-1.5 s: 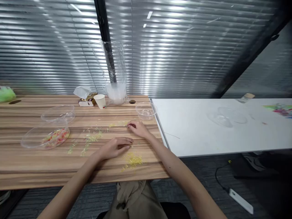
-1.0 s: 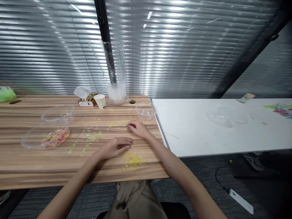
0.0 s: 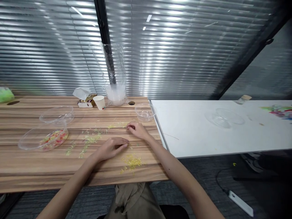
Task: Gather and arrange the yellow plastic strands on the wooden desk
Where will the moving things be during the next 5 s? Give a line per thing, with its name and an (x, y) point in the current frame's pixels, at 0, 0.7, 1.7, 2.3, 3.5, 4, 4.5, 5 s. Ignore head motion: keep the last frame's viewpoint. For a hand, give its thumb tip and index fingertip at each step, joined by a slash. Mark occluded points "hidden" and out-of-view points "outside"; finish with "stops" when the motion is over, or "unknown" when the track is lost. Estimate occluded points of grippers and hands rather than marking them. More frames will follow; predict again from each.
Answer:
left hand: (127, 146)/(131, 147) (116, 136)/(115, 128) (111, 133)/(106, 127) (114, 132)/(113, 127) (118, 135)/(121, 132) stops

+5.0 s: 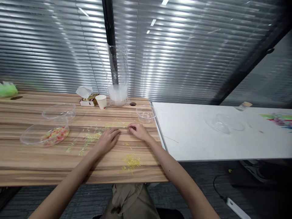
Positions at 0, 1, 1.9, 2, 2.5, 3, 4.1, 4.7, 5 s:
left hand: (119, 135)/(122, 133) (122, 140)/(123, 130) (118, 135)/(123, 133) (117, 135)/(122, 133) (116, 135)/(121, 134) (116, 135)/(121, 135) (117, 135)/(121, 135) (118, 134)/(121, 133) (123, 140)/(125, 131)

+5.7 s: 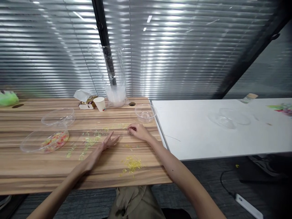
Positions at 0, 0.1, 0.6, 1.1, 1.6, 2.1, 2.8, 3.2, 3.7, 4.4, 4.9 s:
small bunch of yellow plastic strands: (129, 147) (129, 147) (129, 147) (129, 147) (129, 149) (129, 150) (129, 157) (129, 160) stops
left hand: (104, 142)/(114, 132) (101, 143)/(110, 131) (106, 149)/(111, 135) (119, 155)/(119, 136) (123, 160)/(129, 142) (125, 159)/(132, 144) (119, 167)/(128, 151) (128, 157)/(134, 145) (112, 162)/(119, 146) (102, 126)/(107, 120) (104, 128)/(109, 127)
right hand: (131, 129)/(126, 130) (131, 129)/(126, 130) (131, 129)/(126, 130) (131, 129)/(126, 129) (131, 129)/(127, 129) (131, 128)/(127, 129) (132, 128)/(127, 129) (131, 128)/(127, 129) (130, 130)/(126, 130) (124, 137)/(119, 140) (122, 139)/(118, 143)

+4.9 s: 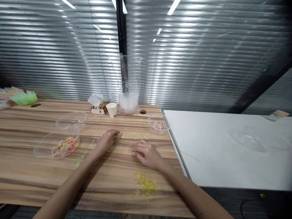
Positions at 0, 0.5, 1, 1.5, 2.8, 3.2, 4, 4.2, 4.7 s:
loose yellow plastic strands: (129, 136) (129, 136) (129, 136) (129, 136) (121, 138) (122, 138) (121, 141) stops
left hand: (116, 135)/(120, 134) (117, 136)/(119, 138) (117, 136)/(118, 138) (120, 136)/(120, 138) (118, 137)/(121, 138) (119, 137)/(121, 140) (119, 139)/(120, 140) stops
right hand: (136, 151)/(132, 155) (138, 150)/(133, 152) (139, 149)/(134, 151) (139, 148)/(135, 149) (123, 139)/(120, 137) (123, 140)/(121, 140) stops

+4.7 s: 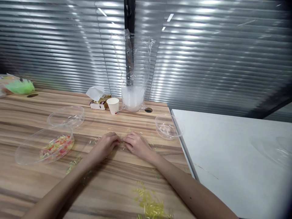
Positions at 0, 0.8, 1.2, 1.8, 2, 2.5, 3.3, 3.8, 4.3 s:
loose yellow plastic strands: (122, 144) (121, 144) (121, 142) (121, 142) (122, 141) (126, 141) (127, 138) (156, 190) (150, 206)
left hand: (117, 143)/(121, 144) (116, 141)/(117, 143) (118, 140)/(116, 142) (118, 139)/(119, 141) (119, 139)/(120, 142) (139, 185)/(141, 195) (119, 147)/(119, 149) (120, 144)/(120, 146) (137, 171)/(136, 173)
right hand: (124, 144)/(122, 144) (125, 144)/(124, 146) (125, 144)/(122, 146) (128, 143)/(123, 145) (127, 144)/(123, 145) (129, 142)/(121, 145) (132, 139)/(125, 143) (166, 184)/(154, 192) (162, 192)/(152, 193)

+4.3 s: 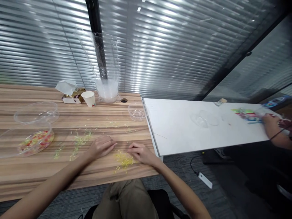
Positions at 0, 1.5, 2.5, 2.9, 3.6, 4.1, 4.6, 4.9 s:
left hand: (114, 144)/(114, 146) (111, 129)/(115, 119) (114, 127)/(116, 116) (114, 127)/(118, 118) (114, 127)/(115, 116) (114, 128)/(116, 118) stops
right hand: (131, 152)/(126, 154) (118, 135)/(114, 132) (121, 129)/(117, 127) (121, 128)/(116, 120) (123, 121)/(120, 123) (125, 121)/(122, 123) (123, 121)/(118, 121) (130, 130)/(127, 124)

